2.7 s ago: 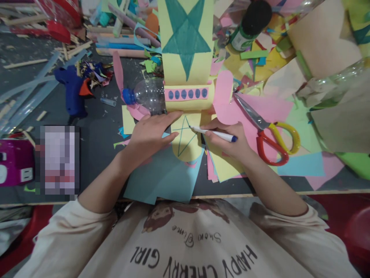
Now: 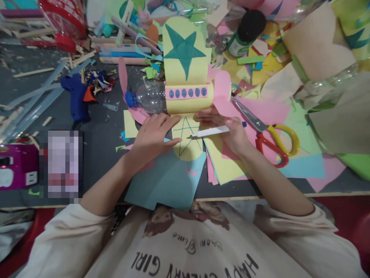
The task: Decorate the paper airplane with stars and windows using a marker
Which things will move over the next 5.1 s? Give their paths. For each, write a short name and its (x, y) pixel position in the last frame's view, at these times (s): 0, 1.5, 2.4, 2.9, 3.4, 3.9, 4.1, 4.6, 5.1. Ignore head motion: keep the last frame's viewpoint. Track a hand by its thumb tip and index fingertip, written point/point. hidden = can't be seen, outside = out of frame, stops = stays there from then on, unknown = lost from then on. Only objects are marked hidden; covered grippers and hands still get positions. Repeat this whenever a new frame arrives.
white marker with blue end: (217, 130) (210, 129) (219, 125) (211, 122) (210, 126) stops
right hand: (222, 116)/(200, 117) (194, 137)/(200, 140) (201, 118)/(201, 125) (196, 121)/(198, 120) (191, 126)/(195, 126) (190, 130)/(194, 131) stops

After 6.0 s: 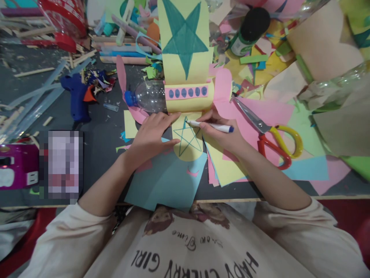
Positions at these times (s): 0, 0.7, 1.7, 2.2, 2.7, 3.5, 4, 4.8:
left hand: (185, 143)/(179, 114) (185, 143)/(180, 114) (186, 140)/(179, 115) (185, 138)/(178, 115) (183, 139)/(178, 115) (181, 138)/(179, 114) stops
right hand: (193, 126)/(197, 127) (195, 123)/(198, 123) (195, 124)/(199, 126) (195, 126)/(200, 128) (195, 123)/(199, 125) (200, 118)/(200, 118) (194, 123)/(199, 123) (192, 123)/(200, 125)

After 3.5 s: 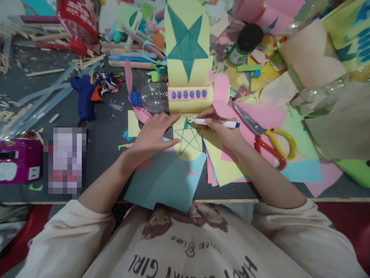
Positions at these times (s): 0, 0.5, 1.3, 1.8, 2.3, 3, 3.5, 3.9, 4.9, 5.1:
white marker with blue end: (216, 123) (214, 125) (214, 126) (215, 126) (217, 125) (209, 134) (210, 135) (209, 135) (209, 138) (211, 133)
right hand: (200, 119)/(201, 119) (195, 124)/(199, 124) (193, 124)/(200, 126) (193, 123)/(200, 127) (195, 121)/(203, 126) (192, 133)/(194, 135) (192, 134)/(196, 139) (192, 133)/(195, 139) (192, 136)/(197, 143) (195, 130)/(197, 136)

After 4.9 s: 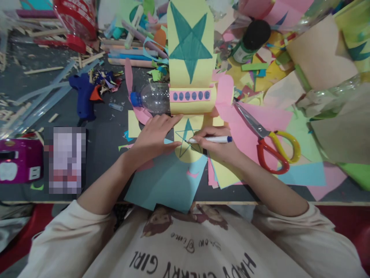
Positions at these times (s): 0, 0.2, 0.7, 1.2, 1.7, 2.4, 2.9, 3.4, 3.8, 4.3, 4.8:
white marker with blue end: (210, 140) (213, 135) (213, 134) (211, 140) (214, 135) (218, 133) (214, 138) (213, 145) (216, 137) (215, 138) (218, 141)
right hand: (193, 137)/(198, 144) (196, 131)/(199, 137) (196, 130)/(200, 138) (194, 137)/(199, 144) (196, 130)/(201, 139) (202, 124)/(201, 136) (198, 136)/(197, 137) (197, 147)/(196, 149) (198, 135)/(200, 135) (198, 136)/(200, 139) (199, 139)/(201, 143)

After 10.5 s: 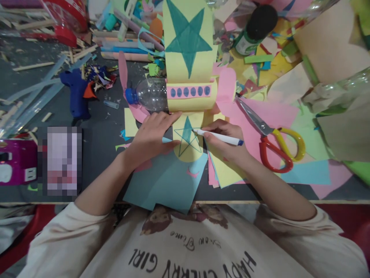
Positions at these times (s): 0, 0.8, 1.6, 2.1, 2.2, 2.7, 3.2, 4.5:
white marker with blue end: (219, 137) (217, 145) (219, 137) (221, 139) (220, 137) (219, 138) (220, 137) (220, 141)
right hand: (200, 134)/(202, 135) (200, 144)/(201, 149) (197, 134)/(195, 136) (198, 136)/(200, 143) (198, 133)/(199, 137) (199, 135)/(196, 140) (200, 134)/(199, 139) (201, 138)/(203, 147)

